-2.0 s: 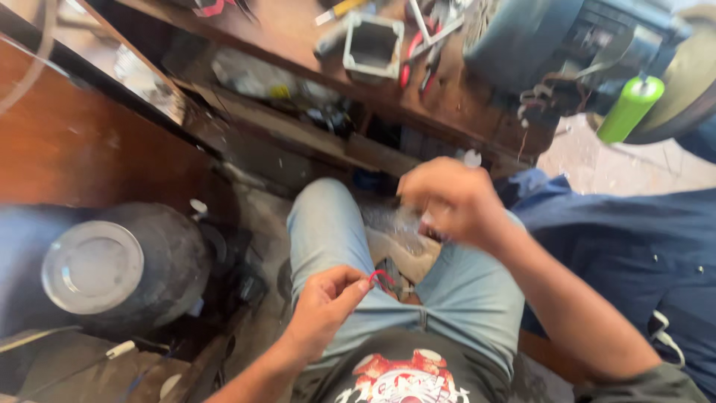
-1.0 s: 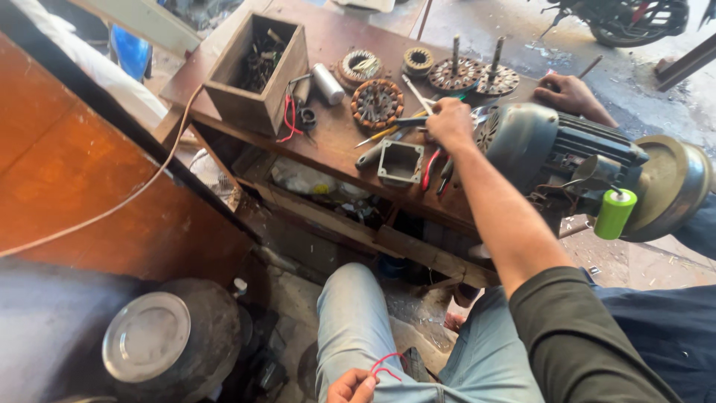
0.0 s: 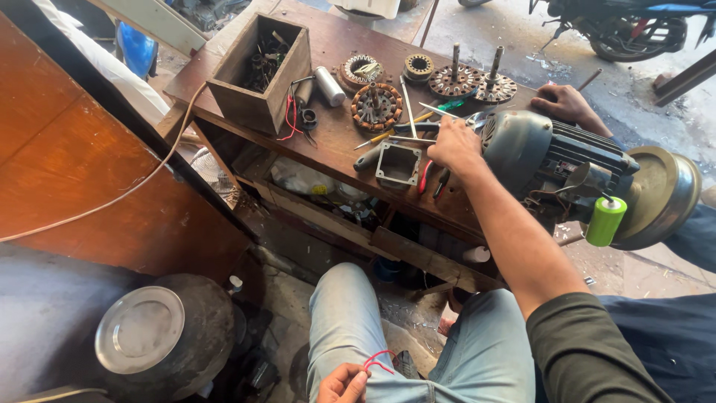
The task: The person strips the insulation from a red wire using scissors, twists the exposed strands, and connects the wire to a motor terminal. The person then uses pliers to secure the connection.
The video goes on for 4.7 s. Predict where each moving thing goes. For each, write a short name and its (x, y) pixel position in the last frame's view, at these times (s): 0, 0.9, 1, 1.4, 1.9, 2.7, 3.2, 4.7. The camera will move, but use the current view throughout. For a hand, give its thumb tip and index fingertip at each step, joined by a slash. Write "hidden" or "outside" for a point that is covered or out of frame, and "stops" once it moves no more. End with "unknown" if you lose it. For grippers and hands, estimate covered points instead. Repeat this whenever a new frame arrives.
red wire: (375, 358) (374, 353) (373, 352) (373, 352) (374, 352) (372, 352) (373, 352) (471, 337)
scissors with reddish handles: (445, 113) (445, 113) (445, 113) (422, 95) (446, 73) (453, 69) (447, 98) (467, 345)
left hand: (372, 366)/(376, 367) (371, 347)/(373, 350) (371, 344)/(372, 350) (369, 353)/(373, 353) (371, 358)/(375, 359) (367, 359)/(373, 359) (361, 360)/(368, 363) (473, 348)/(471, 331)
right hand: (430, 150)/(445, 123) (417, 146)/(421, 130) (417, 146)/(426, 129) (429, 120)/(438, 113) (434, 76)/(444, 70) (505, 13)/outside (502, 71)/(508, 65) (469, 386)/(488, 349)

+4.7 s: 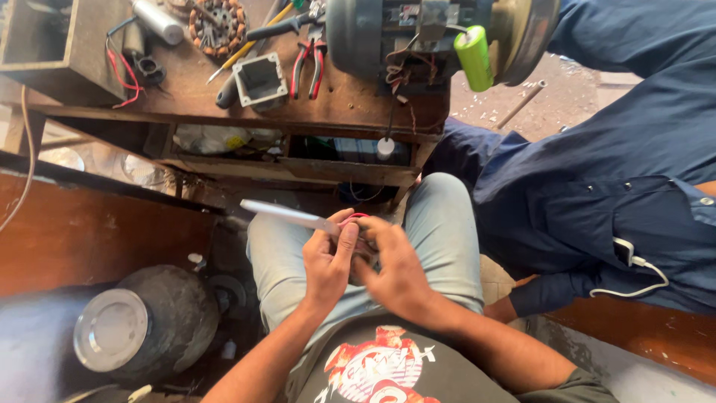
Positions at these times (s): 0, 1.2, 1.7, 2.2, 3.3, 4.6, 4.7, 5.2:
red wire: (351, 218) (345, 212) (342, 210) (342, 234) (309, 159) (318, 211) stops
scissors with reddish handles: (327, 226) (349, 237) (346, 236) (339, 253) (391, 237) (343, 221) stops
left hand: (351, 227)/(353, 212) (319, 213)/(327, 210) (320, 214)/(322, 216) (313, 225)/(307, 238) (275, 111)/(284, 112) (302, 189)/(303, 187) (306, 189)/(305, 191) (309, 198)/(310, 194)
right hand: (356, 262)/(361, 223) (333, 295)/(335, 218) (332, 293)/(332, 229) (354, 313)/(324, 258) (381, 288)/(370, 244) (325, 275)/(337, 213) (326, 277)/(339, 214) (324, 260)/(337, 201)

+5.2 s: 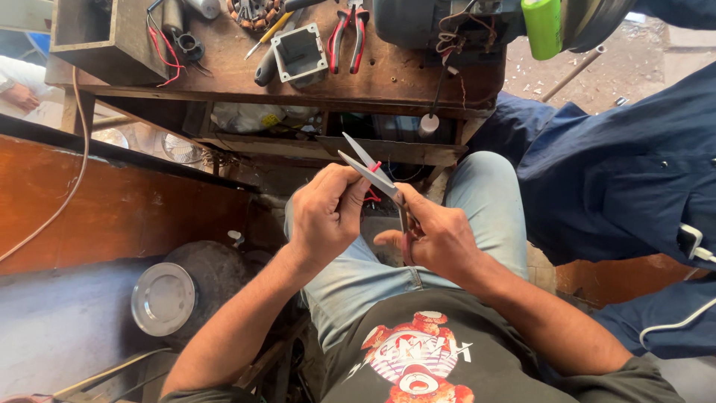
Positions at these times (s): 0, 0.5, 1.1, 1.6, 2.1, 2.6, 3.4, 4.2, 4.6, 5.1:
red wire: (371, 193) (372, 203) (371, 208) (358, 240) (361, 238) (376, 199) (387, 184) (383, 217) (394, 206) (372, 242)
scissors with reddish handles: (397, 198) (392, 204) (393, 206) (396, 204) (397, 204) (401, 208) (408, 217) (407, 248) (416, 242) (424, 211)
left hand: (367, 178)/(368, 173) (362, 185)/(364, 181) (367, 195)/(368, 190) (363, 192)/(373, 202) (368, 198)/(378, 197) (371, 190)/(372, 184) (396, 220)/(383, 193) (394, 230)/(362, 241) (403, 232)/(379, 221) (390, 181)/(400, 192)
right hand: (377, 241)/(392, 180) (377, 267)/(387, 190) (374, 256)/(389, 189) (378, 249)/(394, 185) (378, 247)/(393, 185) (386, 266)/(393, 194) (395, 273)/(394, 205) (390, 306)/(389, 236) (392, 291)/(399, 229) (403, 256)/(425, 195)

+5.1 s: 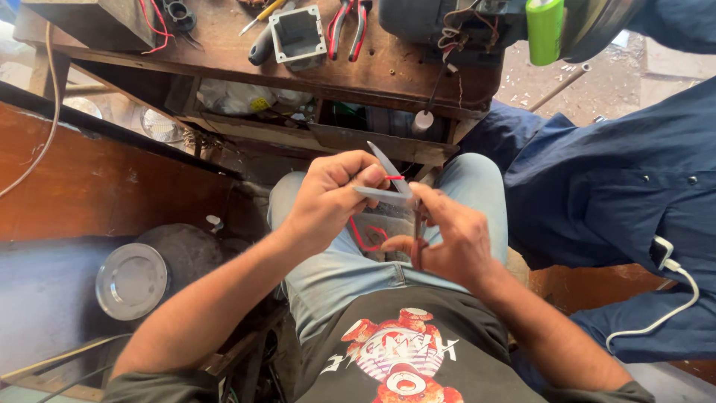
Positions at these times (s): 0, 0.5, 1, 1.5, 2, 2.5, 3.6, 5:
red wire: (356, 229) (342, 241) (344, 246) (375, 197) (352, 220) (358, 204) (273, 215) (439, 196)
scissors with reddish handles: (412, 201) (414, 192) (403, 189) (400, 218) (393, 291) (469, 218) (363, 36) (363, 36)
left hand: (379, 168)/(388, 181) (378, 173)/(387, 185) (366, 178)/(377, 179) (399, 218)/(383, 203) (395, 266)/(365, 269) (401, 243)/(371, 269) (271, 221)/(269, 201) (432, 207)/(438, 199)
right hand: (386, 248)/(413, 186) (394, 233)/(414, 171) (384, 220)/(407, 167) (391, 280)/(387, 213) (383, 346)/(381, 268) (449, 242)/(449, 208) (305, 121)/(294, 110) (451, 197)/(456, 183)

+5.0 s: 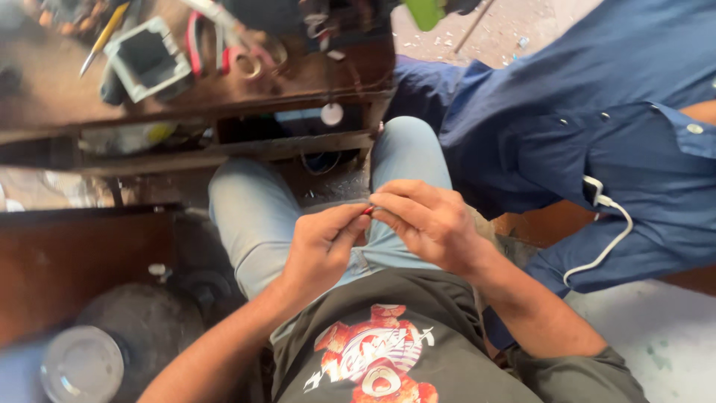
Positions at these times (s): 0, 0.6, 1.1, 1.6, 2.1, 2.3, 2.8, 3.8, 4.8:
red wire: (367, 210) (288, 247) (346, 259) (361, 238) (353, 231) (344, 229) (345, 222) (315, 43) (326, 41)
left hand: (365, 221)/(370, 209) (281, 249)/(281, 240) (338, 257)/(343, 248) (349, 241)/(355, 232) (341, 233)/(344, 223) (338, 234)/(341, 222) (335, 230)/(338, 220) (320, 42)/(316, 37) (325, 38)/(320, 39)
right hand: (378, 211)/(378, 198) (302, 262)/(310, 246) (352, 264)/(366, 241) (365, 254)/(373, 239) (361, 240)/(369, 223) (355, 233)/(363, 219) (354, 223)/(360, 214) (346, 36)/(345, 32) (348, 42)/(346, 42)

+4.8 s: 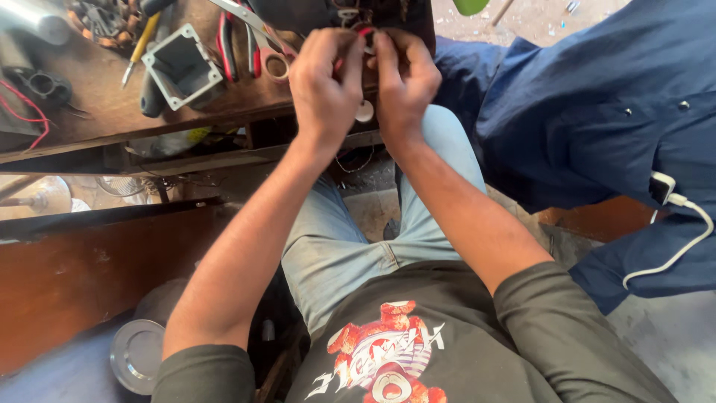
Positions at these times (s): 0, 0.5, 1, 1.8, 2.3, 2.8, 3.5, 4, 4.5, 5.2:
red wire: (358, 38) (340, 210) (411, 246) (417, 286) (356, 284) (352, 272) (341, 265) (322, 126) (350, 59) (364, 44)
left hand: (358, 36)/(352, 38) (373, 221)/(378, 211) (406, 259)/(408, 250) (415, 293)/(413, 289) (411, 291)/(413, 283) (400, 297)/(410, 281) (397, 288)/(405, 274) (351, 112)/(342, 97) (372, 58)/(363, 19) (374, 47)/(372, 11)
right hand: (382, 36)/(380, 35) (392, 209)/(387, 205) (419, 252)/(423, 230) (425, 293)/(443, 269) (433, 282)/(436, 271) (436, 286)/(425, 284) (428, 271)/(429, 262) (393, 48)/(396, 33) (386, 34)/(388, 20) (395, 29)/(395, 16)

